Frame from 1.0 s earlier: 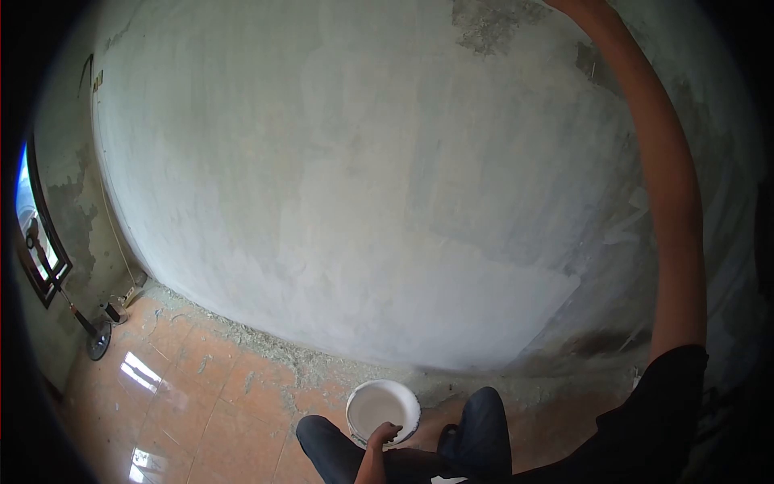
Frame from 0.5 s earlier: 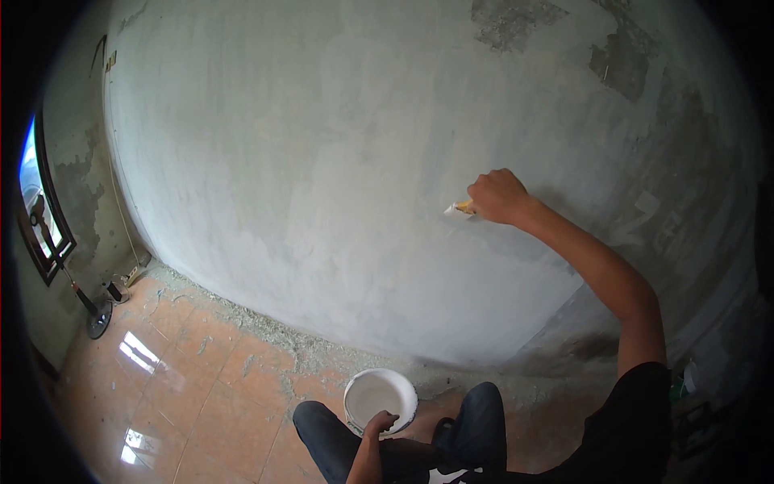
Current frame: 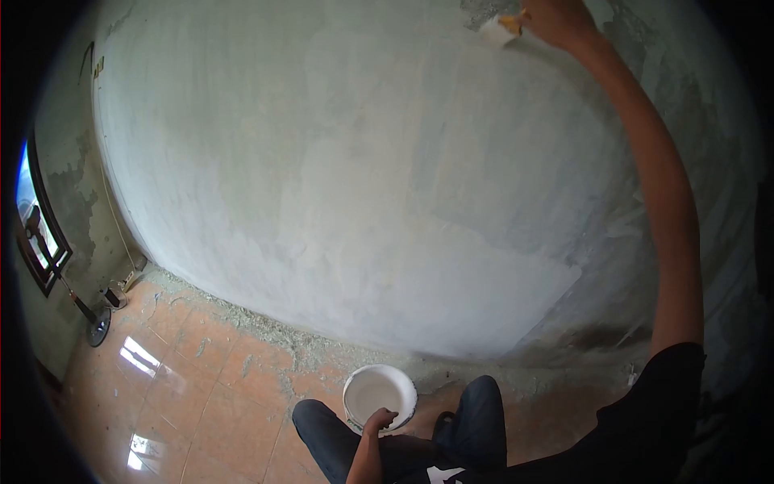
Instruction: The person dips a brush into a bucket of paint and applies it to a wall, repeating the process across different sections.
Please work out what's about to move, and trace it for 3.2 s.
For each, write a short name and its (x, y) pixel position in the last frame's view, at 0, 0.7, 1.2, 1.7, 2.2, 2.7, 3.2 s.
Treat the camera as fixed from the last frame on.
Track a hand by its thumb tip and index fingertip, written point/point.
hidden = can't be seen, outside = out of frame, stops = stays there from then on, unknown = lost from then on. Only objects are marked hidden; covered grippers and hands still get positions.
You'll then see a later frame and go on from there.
paintbrush with yellow handle: (505, 28) (422, 188) (417, 159) (412, 126) (450, 32) outside (475, 10)
right hand: (520, 13)/(545, 12) (432, 175)/(436, 168) outside (431, 107)/(442, 94) (466, 12)/(484, 5) outside (502, 5)/(524, 11)

